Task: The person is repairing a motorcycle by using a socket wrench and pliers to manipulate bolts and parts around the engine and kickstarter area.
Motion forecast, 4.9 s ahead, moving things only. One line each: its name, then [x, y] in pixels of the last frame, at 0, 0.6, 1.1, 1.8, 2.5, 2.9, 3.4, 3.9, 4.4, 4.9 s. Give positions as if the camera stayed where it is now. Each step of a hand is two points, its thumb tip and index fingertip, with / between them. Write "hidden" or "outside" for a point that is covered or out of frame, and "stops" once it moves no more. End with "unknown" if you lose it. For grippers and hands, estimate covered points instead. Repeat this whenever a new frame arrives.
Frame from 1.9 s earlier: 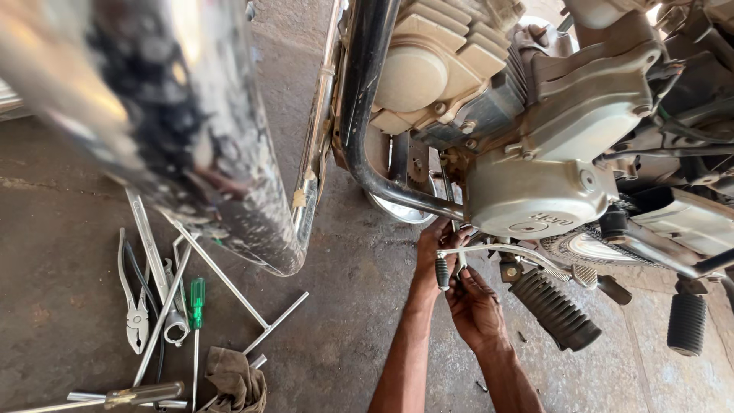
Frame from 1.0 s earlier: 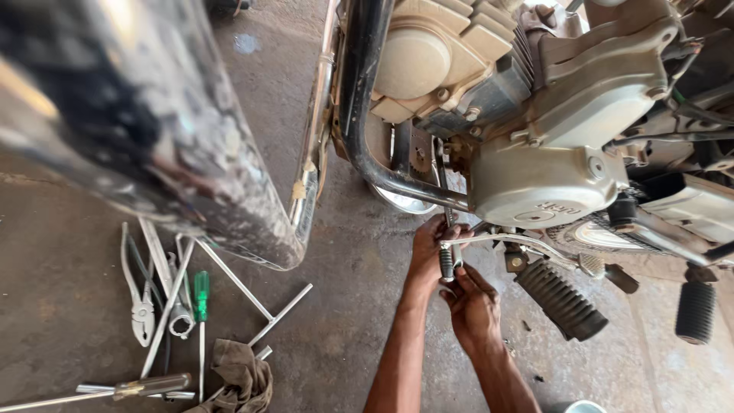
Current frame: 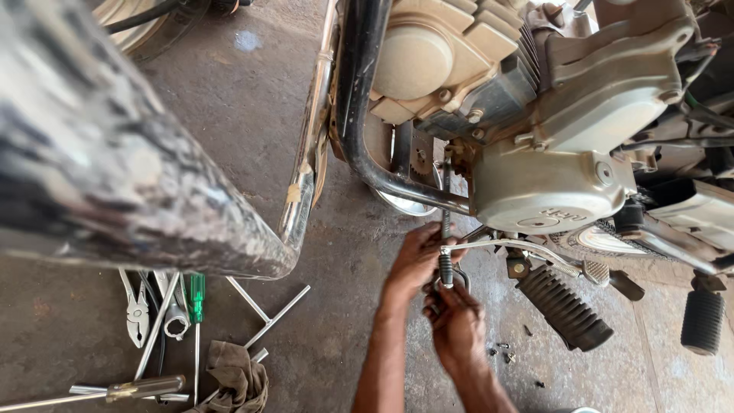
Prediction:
long steel ring spanner: [446, 218] [460, 212] [444, 216] [460, 211] [442, 216] [464, 212] [427, 218] [458, 214] [466, 214] [473, 215]
left hand: [460, 239]/[460, 238] [473, 234]/[471, 206] [447, 239]/[451, 231] [470, 225]/[474, 215] [447, 237]/[454, 229] [480, 225]/[481, 211] [426, 238]/[434, 233] [470, 232]/[471, 217] [495, 215]/[495, 209] [484, 240]/[477, 212]
right hand: [446, 283]/[437, 273] [478, 267]/[471, 258] [444, 278]/[432, 264] [475, 267]/[468, 261] [442, 278]/[435, 273] [482, 265]/[475, 258] [411, 269]/[405, 259] [470, 268]/[462, 258] [513, 236]/[506, 230] [487, 264]/[482, 254]

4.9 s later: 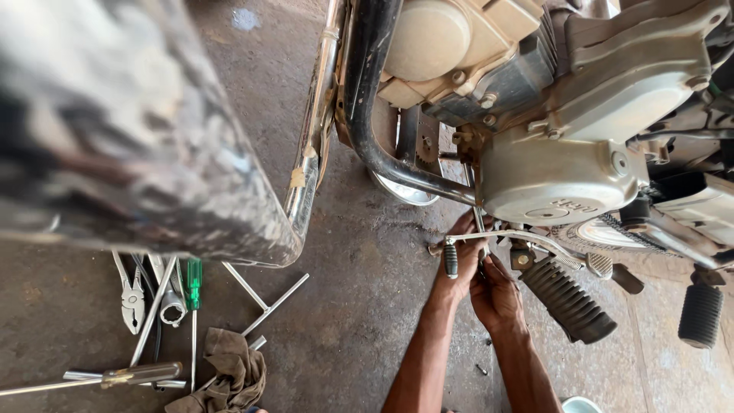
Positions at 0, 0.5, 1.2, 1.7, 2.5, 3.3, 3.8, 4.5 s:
long steel ring spanner: [477, 210] [473, 207] [473, 201] [482, 216] [451, 206] hidden hidden [449, 199]
left hand: [489, 237]/[483, 208] [489, 230]/[481, 200] [486, 222]/[484, 211] [496, 227]/[490, 202] [465, 226]/[464, 214] [501, 217]/[501, 225] [499, 221]/[486, 202] [456, 212]/[456, 210]
right hand: [490, 260]/[485, 250] [495, 263]/[493, 259] [497, 258]/[492, 255] [522, 242]/[516, 238] [456, 283]/[444, 271] [522, 240]/[515, 234] [526, 238]/[519, 234] [436, 254]/[430, 245]

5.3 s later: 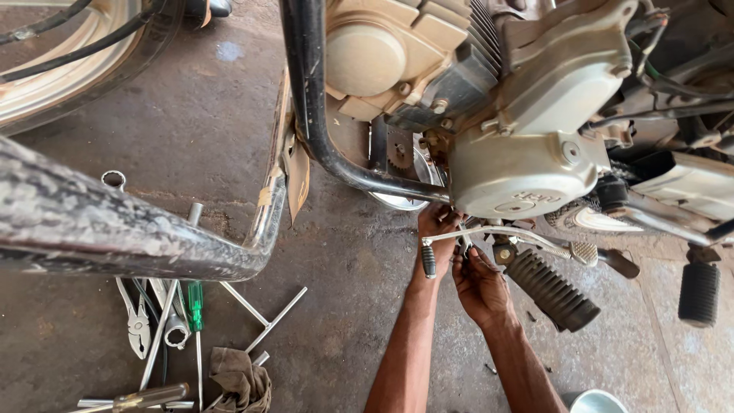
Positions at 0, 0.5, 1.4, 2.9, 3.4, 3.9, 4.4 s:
long steel ring spanner: [452, 204] [444, 204] [427, 205] [443, 204] [455, 194] [450, 195] [434, 202]
left hand: [463, 209]/[463, 205] [483, 207]/[482, 198] [442, 227]/[442, 218] [455, 216]/[457, 207] [461, 214]/[463, 208] [465, 216]/[465, 206] [445, 215]/[450, 210]
right hand: [475, 251]/[469, 245] [508, 221]/[500, 214] [448, 279]/[437, 274] [463, 263]/[453, 259] [481, 246]/[478, 240] [479, 237]/[470, 235] [452, 266]/[440, 261]

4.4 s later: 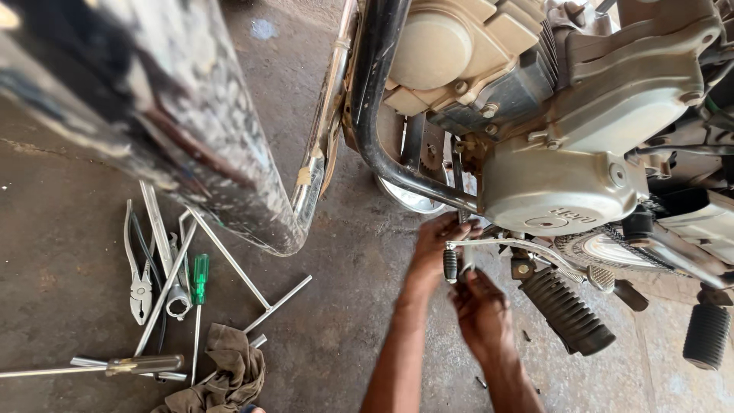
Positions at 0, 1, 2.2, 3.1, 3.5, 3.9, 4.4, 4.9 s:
long steel ring spanner: [461, 209] [485, 225] hidden [466, 213] [475, 202] [462, 205] [439, 210] [468, 209]
left hand: [471, 223]/[476, 220] [491, 221]/[489, 216] [487, 231]/[490, 221] [473, 226]/[478, 220] [478, 226]/[485, 219] [494, 223]/[495, 208] [443, 217]/[454, 215] [481, 226]/[482, 213]
right hand: [471, 275]/[459, 269] [487, 256]/[483, 247] [511, 249]/[509, 241] [474, 280]/[463, 274] [496, 260]/[494, 253] [512, 248]/[508, 242] [426, 269]/[419, 267] [480, 269]/[473, 264]

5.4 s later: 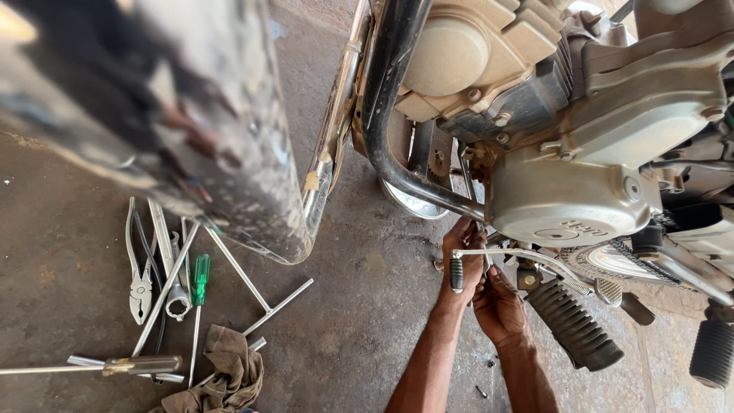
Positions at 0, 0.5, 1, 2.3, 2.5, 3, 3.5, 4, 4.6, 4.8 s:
long steel ring spanner: [475, 210] [464, 215] [451, 221] [442, 206] [449, 227] [479, 201] [489, 216] [460, 219] [454, 224] [451, 225]
left hand: [481, 236]/[487, 223] [500, 232]/[505, 223] [451, 233]/[461, 234] [422, 224]/[436, 220] [443, 225]/[456, 225] [487, 219]/[484, 213] [492, 229]/[497, 215] [467, 237]/[473, 236] [494, 226]/[496, 225] [504, 224]/[503, 223]
right hand: [495, 270]/[489, 264] [521, 242]/[512, 235] [445, 285]/[430, 282] [423, 274]/[409, 274] [436, 294]/[420, 294] [503, 265]/[498, 261] [521, 252]/[512, 247] [464, 295]/[450, 291] [516, 259]/[512, 253] [531, 248]/[522, 240]

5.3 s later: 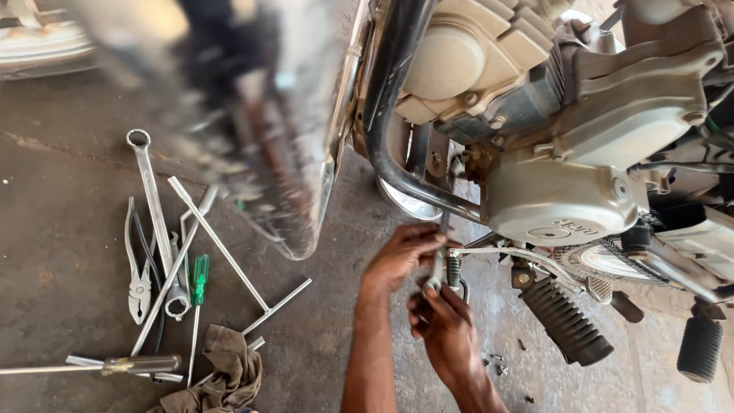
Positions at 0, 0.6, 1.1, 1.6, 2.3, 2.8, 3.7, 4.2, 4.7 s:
long steel ring spanner: [444, 227] [477, 210] [469, 213] [459, 216] [451, 221] [444, 225] [490, 216] [455, 215] [475, 204]
left hand: [446, 237]/[455, 234] [483, 226]/[487, 219] [504, 229]/[503, 221] [458, 224]/[466, 221] [498, 221]/[502, 215] [450, 231]/[459, 227] [502, 230]/[500, 220] [459, 234]/[465, 236] [486, 225]/[488, 221]
right hand: [431, 289]/[421, 287] [493, 270]/[489, 265] [527, 245]/[520, 240] [447, 283]/[434, 279] [528, 250]/[520, 241] [422, 295]/[408, 294] [520, 250]/[511, 246] [450, 287]/[437, 283] [496, 265]/[494, 262]

